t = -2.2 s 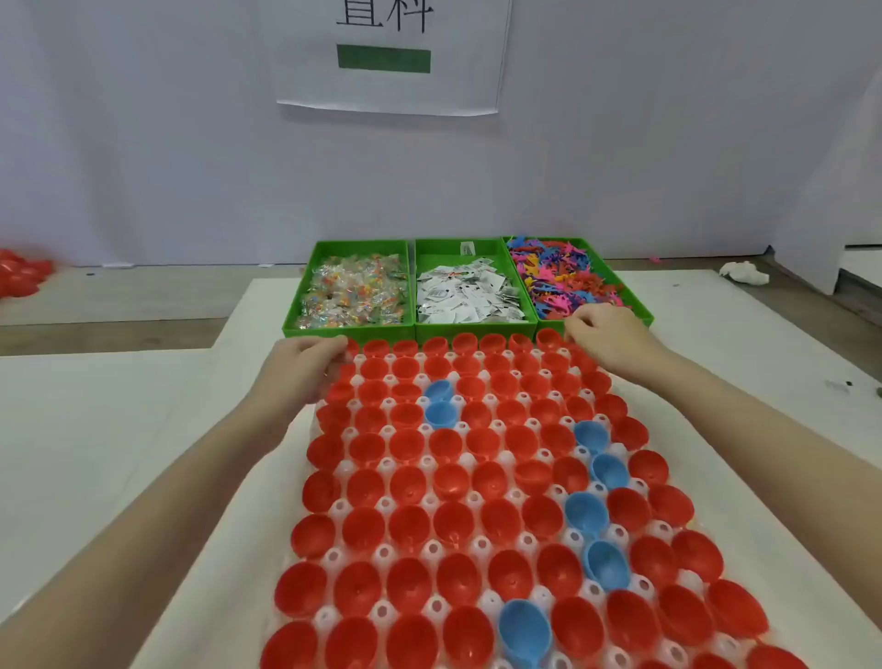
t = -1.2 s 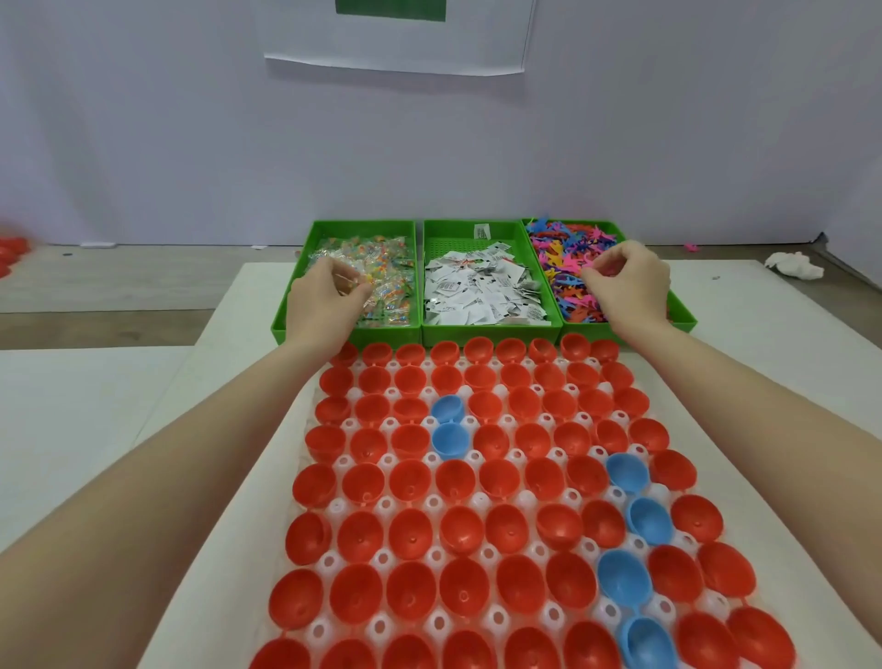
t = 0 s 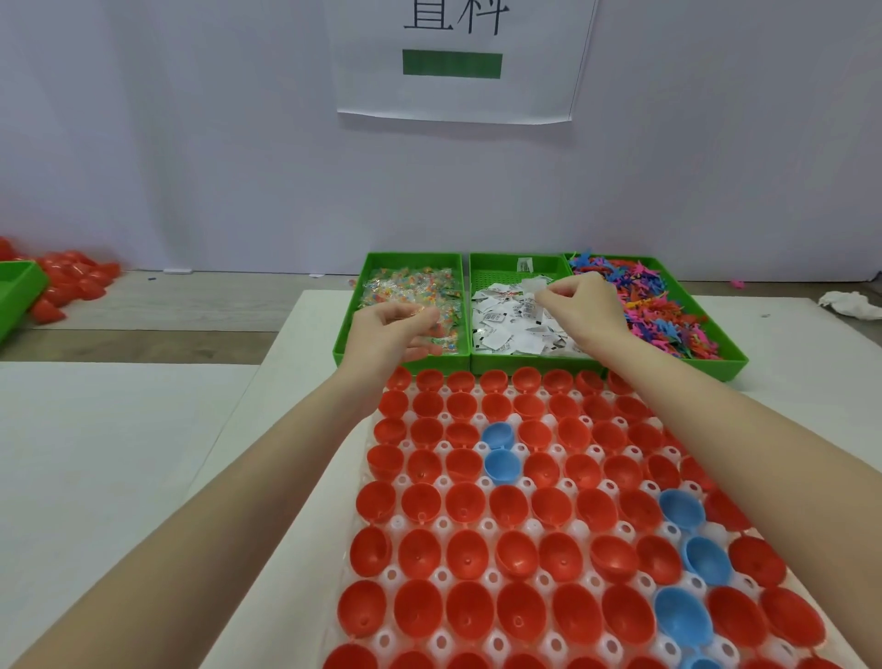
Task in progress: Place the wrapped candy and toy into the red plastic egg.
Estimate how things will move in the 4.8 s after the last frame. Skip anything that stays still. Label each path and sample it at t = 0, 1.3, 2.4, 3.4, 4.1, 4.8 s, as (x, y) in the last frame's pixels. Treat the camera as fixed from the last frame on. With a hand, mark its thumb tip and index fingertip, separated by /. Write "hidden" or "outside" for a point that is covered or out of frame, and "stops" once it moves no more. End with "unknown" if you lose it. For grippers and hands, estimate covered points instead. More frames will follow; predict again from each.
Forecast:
pink plastic toy: hidden (515, 305) (452, 316) hidden (383, 379) (399, 381)
wrapped candy: (429, 317) (472, 318) (432, 336) (399, 363) (402, 370) (405, 376)
white paper slip: (536, 287) (483, 308) (438, 323) (404, 360) hidden hidden
left hand: (437, 307)/(437, 314) (476, 291)/(478, 310) (438, 320)/(437, 317) (380, 361)/(377, 385) (392, 381)/(398, 370) (380, 358)/(369, 354)
right hand: (541, 291)/(555, 318) (468, 315)/(492, 335) (430, 350)/(439, 313) (391, 367)/(396, 354) (391, 375)/(385, 364) (415, 309)/(419, 294)

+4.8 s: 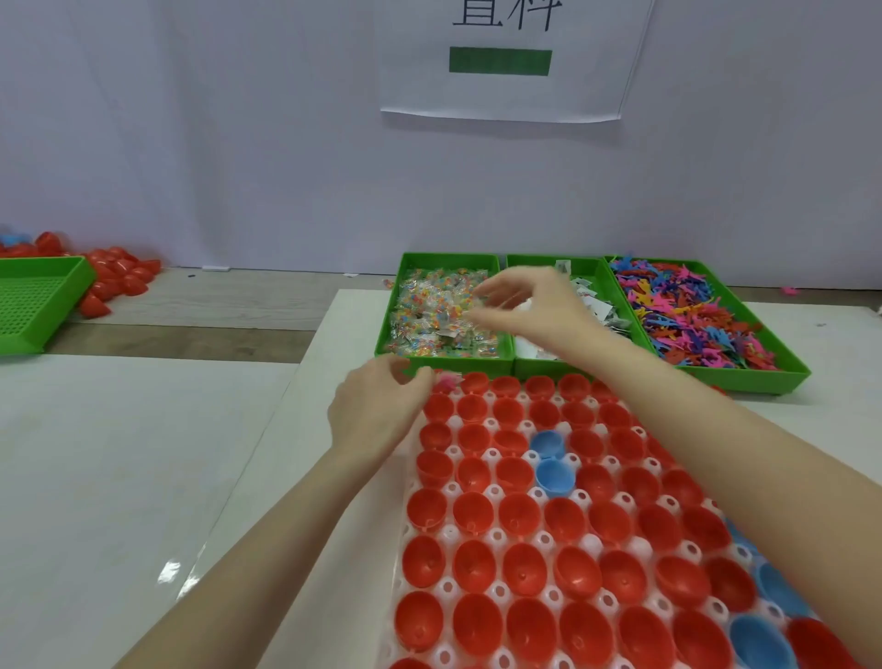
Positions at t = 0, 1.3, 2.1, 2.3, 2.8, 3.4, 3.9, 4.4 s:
red plastic toy: hidden hidden hidden hidden (523, 287) (488, 307) (484, 345) (474, 378)
wrapped candy: hidden (458, 295) (512, 314) (508, 317) (499, 325) (487, 335) (479, 354) (473, 385)
white paper slip: hidden hidden (528, 298) (512, 311) (482, 304) (479, 308) (480, 350) (476, 383)
left hand: (424, 361)/(411, 356) (468, 290)/(450, 294) (510, 316)/(509, 307) (501, 285)/(514, 301) (479, 305)/(475, 296) (485, 315)/(486, 306) (484, 372)/(460, 335) (488, 385)/(465, 359)
right hand: (463, 312)/(467, 297) (549, 352)/(566, 345) (519, 284)/(525, 290) (507, 295)/(506, 293) (512, 298)/(531, 238) (472, 316)/(481, 299) (473, 355)/(482, 337) (477, 369)/(464, 350)

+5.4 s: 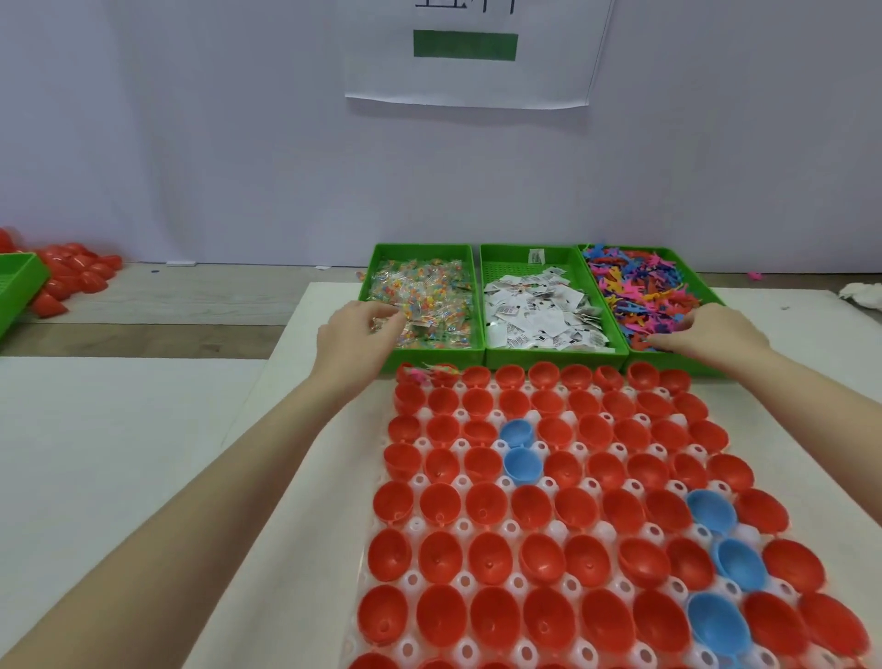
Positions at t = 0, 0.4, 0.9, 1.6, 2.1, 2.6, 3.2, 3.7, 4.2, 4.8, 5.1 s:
blue plastic toy: hidden (661, 326) hidden hidden (530, 312) (488, 312) (478, 325) (478, 356) (478, 371) stops
wrapped candy: hidden hidden (417, 298) (447, 303) (478, 323) (460, 326) (470, 323) (476, 360) (474, 373) stops
white paper slip: hidden hidden hidden (565, 308) (488, 304) (473, 314) (473, 313) (481, 348) hidden hidden hidden
left hand: (409, 306)/(401, 303) (413, 334)/(406, 341) (418, 289)/(419, 293) (463, 295)/(460, 304) (483, 297)/(491, 307) (463, 311)/(473, 301) (468, 308)/(459, 286) (487, 373)/(468, 334) (486, 381)/(474, 331) (489, 379)/(476, 337) (453, 298)/(447, 306)
right hand: (644, 339)/(676, 346) (657, 314)/(672, 319) (551, 293)/(567, 311) (566, 301)/(564, 308) (486, 317)/(484, 321) (487, 306)/(481, 296) (473, 305)/(461, 293) (475, 348)/(462, 343) (475, 368)/(463, 362) (497, 323)/(500, 307) (652, 324)/(679, 324)

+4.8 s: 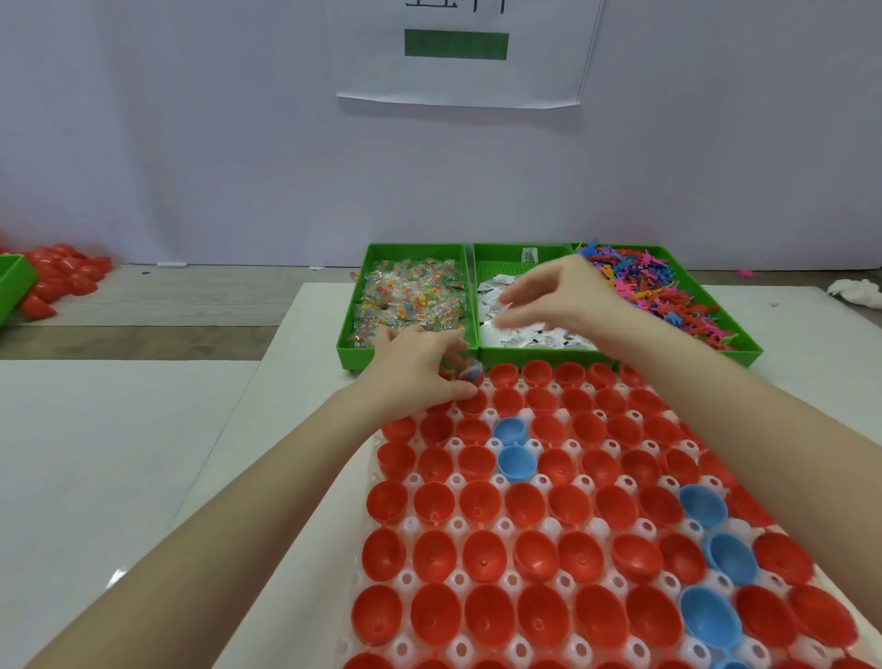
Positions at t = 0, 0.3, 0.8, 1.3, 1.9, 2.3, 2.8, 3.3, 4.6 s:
pink plastic toy: hidden hidden hidden hidden hidden hidden hidden (540, 286) (511, 344)
wrapped candy: hidden hidden hidden hidden (413, 306) (434, 294) (497, 295) (486, 305) (502, 352)
white paper slip: hidden hidden hidden hidden hidden (564, 275) (501, 280) (491, 297) (501, 346)
left hand: (482, 378)/(469, 337) (446, 297)/(440, 305) (415, 331)/(397, 339) (411, 330)/(411, 332) (394, 310)/(419, 319) (427, 295)/(440, 299) (497, 288)/(516, 288) (484, 293)/(491, 298) (516, 375)/(493, 325)
right hand: (489, 322)/(492, 306) (643, 322)/(671, 322) (663, 294)/(666, 302) (663, 291)/(654, 297) (543, 343)/(553, 342) (561, 266)/(563, 283) (491, 281)/(504, 285) (541, 286)/(497, 269) (494, 348)/(500, 350)

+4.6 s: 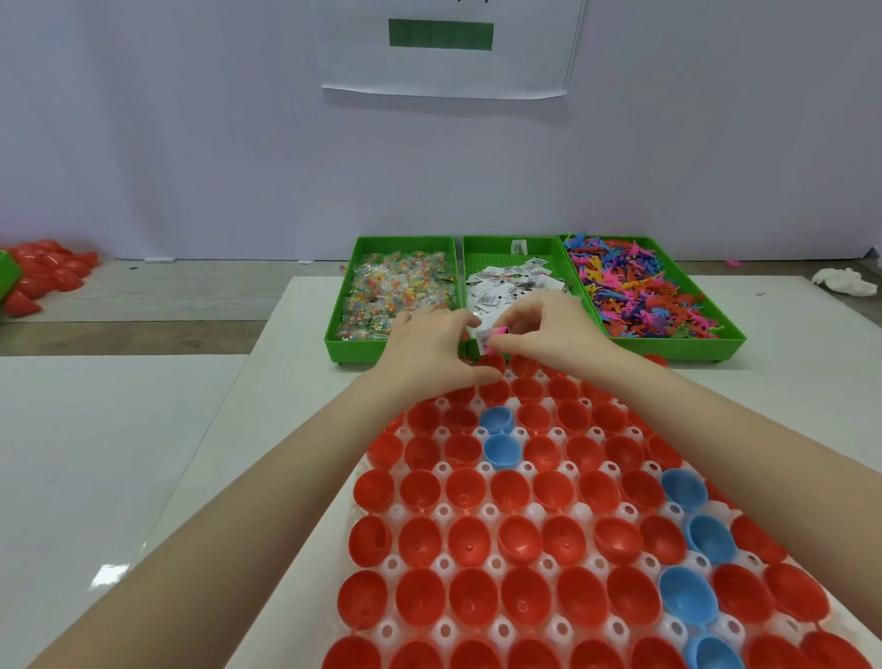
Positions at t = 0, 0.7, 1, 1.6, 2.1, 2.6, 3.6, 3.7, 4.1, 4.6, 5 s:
pink plastic toy: (498, 334) (485, 361) (487, 362) stops
wrapped candy: (489, 342) hidden hidden (491, 360) stops
wrapped candy: hidden hidden hidden hidden hidden hidden (419, 290) (421, 289) (478, 296) (486, 308) hidden
white paper slip: hidden hidden hidden hidden hidden hidden (518, 293) (525, 289) (508, 282) (499, 294) (515, 302)
left hand: (503, 365)/(480, 316) (509, 368)/(489, 320) (512, 366)/(487, 330) (454, 282)/(442, 296) (416, 328)/(400, 311) (384, 326)/(369, 336) (441, 285)/(444, 279) (445, 293)/(437, 274) (476, 294)/(483, 288) (495, 292)/(495, 292) (508, 298)/(501, 294)
right hand: (481, 338)/(487, 341) (489, 354)/(480, 353) (492, 359)/(490, 357) (609, 329)/(629, 326) (606, 329)/(613, 320) (649, 275)/(630, 271) (520, 308)/(525, 321) (530, 292)/(548, 314) (494, 289)/(517, 315) (520, 269)/(513, 264) (532, 294)/(530, 252)

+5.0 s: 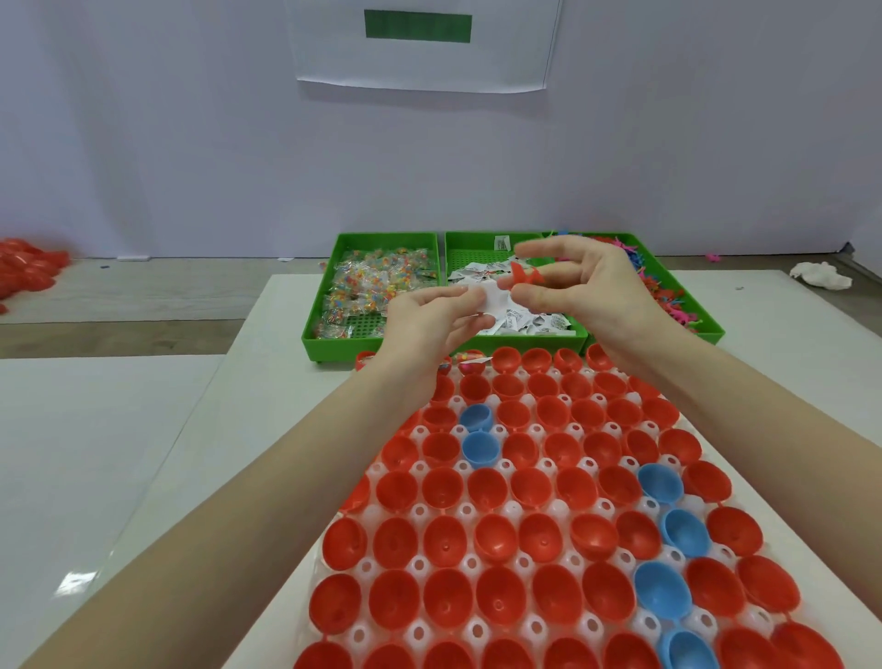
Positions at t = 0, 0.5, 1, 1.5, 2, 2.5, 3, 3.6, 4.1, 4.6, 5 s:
orange-red plastic toy: (521, 274) (509, 292) (517, 307) (515, 328) (510, 346) (507, 352) (504, 359) stops
white paper slip: (493, 298) (493, 293) (502, 313) (509, 329) (503, 348) stops
left hand: (485, 294)/(479, 290) (499, 294)/(503, 287) (506, 302)/(515, 306) (518, 340)/(497, 299) (521, 359)/(503, 313) (517, 354)/(496, 322) (519, 358)/(494, 337) (393, 274)/(392, 283) (378, 327)/(372, 319) (345, 325)/(335, 330) (376, 301)/(354, 314)
right hand: (509, 290)/(507, 247) (503, 307)/(509, 276) (494, 328)/(507, 308) (518, 320)/(517, 324) (510, 342)/(501, 343) (500, 345)/(504, 339) (501, 357)/(502, 331) (625, 321)/(643, 309) (639, 300)/(645, 296) (657, 291)/(641, 282) (574, 275)/(560, 286)

